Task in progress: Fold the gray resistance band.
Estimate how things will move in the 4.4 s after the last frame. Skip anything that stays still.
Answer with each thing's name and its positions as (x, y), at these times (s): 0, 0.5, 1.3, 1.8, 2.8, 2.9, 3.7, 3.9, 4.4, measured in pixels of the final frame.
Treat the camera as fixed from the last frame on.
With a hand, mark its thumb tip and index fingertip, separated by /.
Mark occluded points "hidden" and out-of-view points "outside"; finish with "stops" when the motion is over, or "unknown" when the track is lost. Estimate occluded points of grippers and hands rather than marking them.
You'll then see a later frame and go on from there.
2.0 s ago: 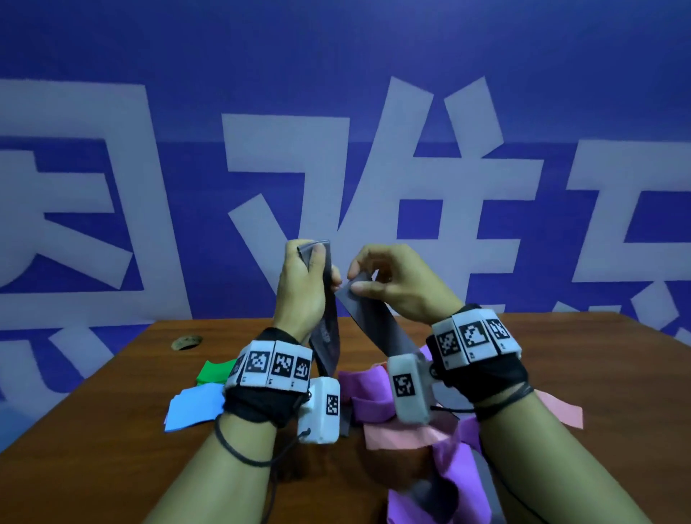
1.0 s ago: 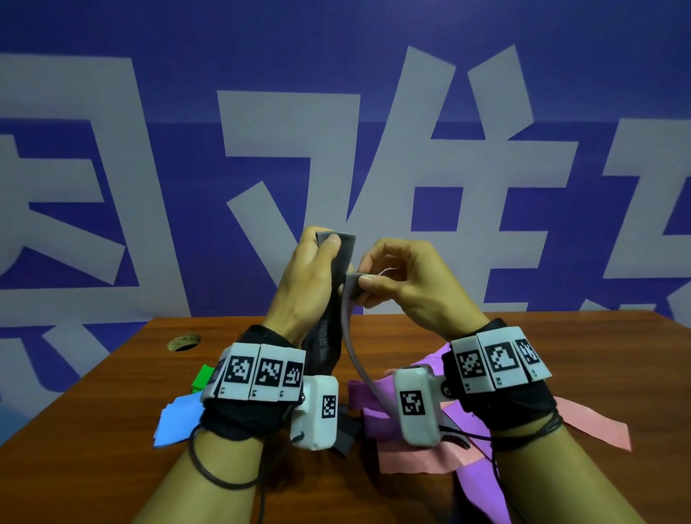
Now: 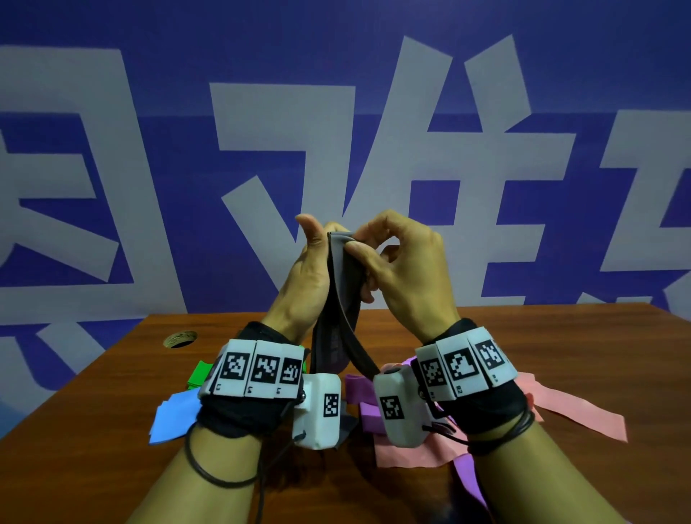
stack of gray resistance bands: (328, 335) (322, 337) (324, 345) (342, 327) (315, 326) (317, 320) (329, 322) (336, 317) (342, 342)
left hand: (308, 220)/(369, 252) (336, 223)/(371, 260) (359, 259)/(363, 266) (366, 193)/(375, 201) (331, 148)/(343, 169) (326, 148)/(338, 166) (318, 157)/(340, 168) (328, 154)/(349, 171) (336, 214)/(357, 234)
right hand: (350, 241)/(358, 240) (349, 244)/(358, 241) (353, 245)/(363, 242) (351, 236)/(356, 242) (326, 201)/(329, 228) (325, 198)/(328, 226) (323, 199)/(311, 228) (328, 204)/(301, 210) (324, 245)/(305, 269)

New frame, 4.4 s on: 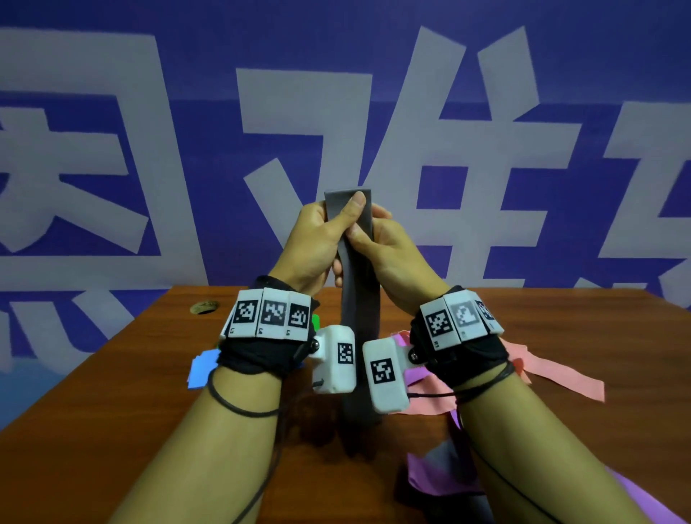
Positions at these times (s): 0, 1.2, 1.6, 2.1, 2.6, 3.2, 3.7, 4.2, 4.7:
stack of gray resistance bands: (360, 303) (364, 290) (353, 274) (342, 266) (331, 265) (317, 260) (311, 255) stops
left hand: (358, 193)/(374, 213) (349, 189)/(374, 212) (324, 183)/(352, 199) (295, 183)/(323, 193) (277, 188)/(302, 192) (258, 187)/(284, 190) (247, 188)/(272, 190) (233, 193)/(259, 194) (253, 190)/(279, 194)
right hand: (347, 220)/(330, 240) (345, 243)/(338, 261) (340, 253)/(337, 283) (339, 270)/(341, 300) (342, 280)/(350, 306) (350, 298)/(358, 324) (359, 302)/(361, 323) (375, 304)/(370, 313) (376, 310)/(377, 323)

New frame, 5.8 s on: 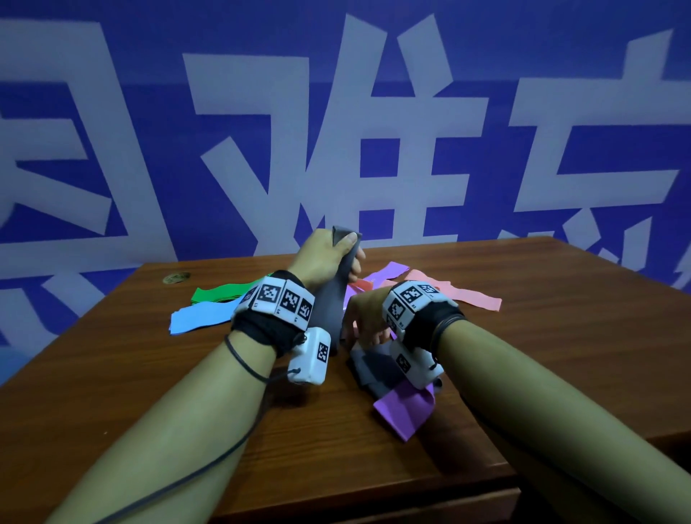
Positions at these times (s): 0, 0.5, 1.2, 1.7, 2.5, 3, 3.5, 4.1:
stack of gray resistance bands: (333, 292) (330, 280) (317, 256) (313, 253) (301, 246) stops
gray resistance band: (378, 370) (367, 320) (344, 241) (344, 244) (331, 250) (345, 234) (328, 248) (321, 249)
purple resistance band: (407, 405) (362, 367) (362, 282) (350, 312) (339, 321) (336, 304) (350, 327) (338, 328)
left hand: (352, 232)/(358, 259) (344, 212)/(353, 239) (324, 199)/(337, 220) (316, 192)/(327, 208) (299, 177)/(313, 194) (308, 174)/(322, 192) (305, 172)/(317, 194) (299, 150)/(312, 206)
right hand: (360, 343)/(351, 343) (362, 279)/(360, 279) (358, 199)/(358, 200) (353, 207)/(361, 195) (335, 240)/(328, 225) (350, 190)/(347, 183) (333, 200)/(327, 200) (318, 191)/(320, 190)

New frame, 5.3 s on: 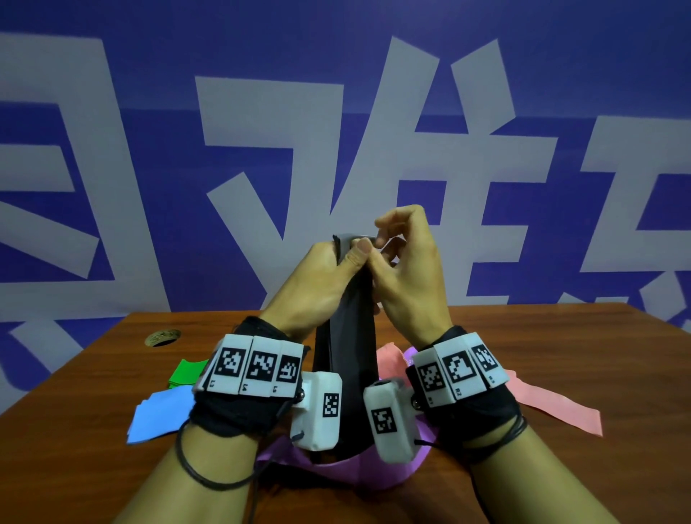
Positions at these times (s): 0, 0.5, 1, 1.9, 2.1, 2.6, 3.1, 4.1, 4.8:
stack of gray resistance bands: (345, 335) (348, 335) (350, 333) (352, 307) (331, 306) (322, 328) (329, 323) (338, 343) (338, 325)
left hand: (368, 231)/(388, 256) (372, 237)/(393, 234) (375, 238)/(393, 238) (354, 137)/(380, 168) (358, 143)/(376, 175) (349, 152)/(365, 181) (344, 140)/(372, 185) (341, 204)/(363, 240) (315, 199)/(344, 227)
right hand: (359, 238)/(376, 227) (363, 242)/(358, 236) (369, 240)/(361, 233) (333, 219)/(327, 201) (334, 227)/(325, 220) (311, 228)/(310, 194) (312, 217)/(298, 217) (320, 271)/(306, 288) (317, 277)/(308, 307)

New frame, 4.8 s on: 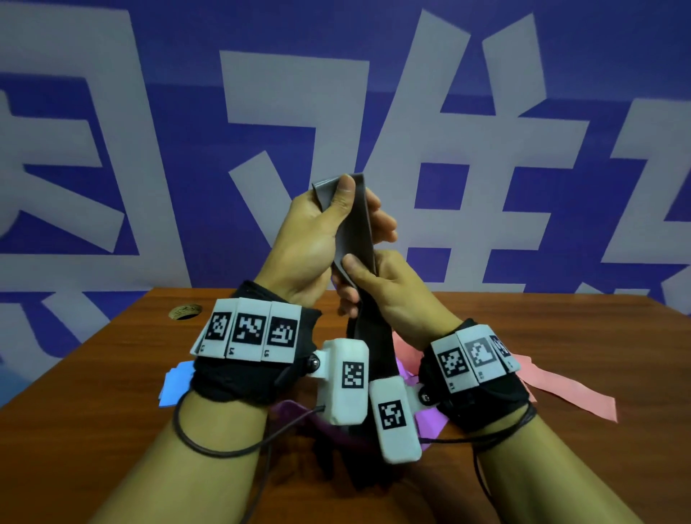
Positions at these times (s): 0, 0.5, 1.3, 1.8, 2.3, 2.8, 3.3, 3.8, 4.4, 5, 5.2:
stack of gray resistance bands: (365, 303) (361, 296) (345, 281) (331, 278) (326, 270) (311, 270) (299, 261) (296, 260) (298, 259) (316, 293) (326, 300)
left hand: (347, 177)/(375, 207) (325, 175)/(354, 196) (291, 168)/(321, 186) (268, 166)/(301, 182) (262, 168)/(292, 184) (242, 169)/(273, 181) (218, 170)/(248, 182) (211, 171)/(241, 180) (196, 176)/(224, 186) (287, 166)/(302, 191) (339, 187)/(344, 208)
right hand: (344, 256)/(335, 284) (342, 269)/(336, 296) (340, 285)/(343, 315) (344, 290)/(332, 325) (342, 296)/(345, 322) (344, 309)/(347, 337) (353, 314)/(355, 339) (365, 319)/(363, 334) (377, 310)/(373, 325) (381, 280)/(367, 255) (382, 262)/(374, 258)

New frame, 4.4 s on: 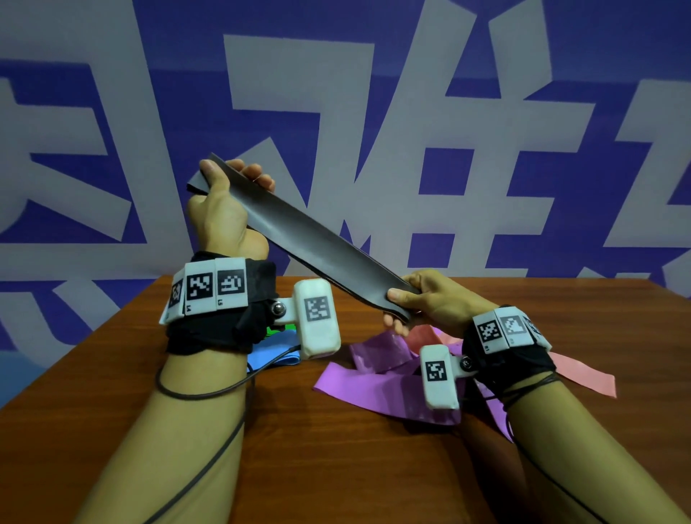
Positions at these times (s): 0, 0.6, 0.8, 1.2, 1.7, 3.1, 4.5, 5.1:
stack of gray resistance bands: (308, 243) (326, 275) (337, 282) (356, 260) (364, 249) (362, 229) (369, 286) (281, 341)
left hand: (206, 162)/(234, 172) (297, 150)/(312, 175) (350, 169)/(353, 192) (365, 180)/(374, 221) (372, 191)/(381, 241) (364, 206)/(371, 197) (380, 245)/(349, 281) (287, 314)/(237, 334)
right hand: (385, 292)/(381, 307) (390, 262)/(375, 239) (391, 244)/(383, 240) (399, 225)/(388, 220) (408, 214)/(397, 206) (364, 238)/(353, 253) (372, 261)/(371, 272) (295, 324)/(290, 328)

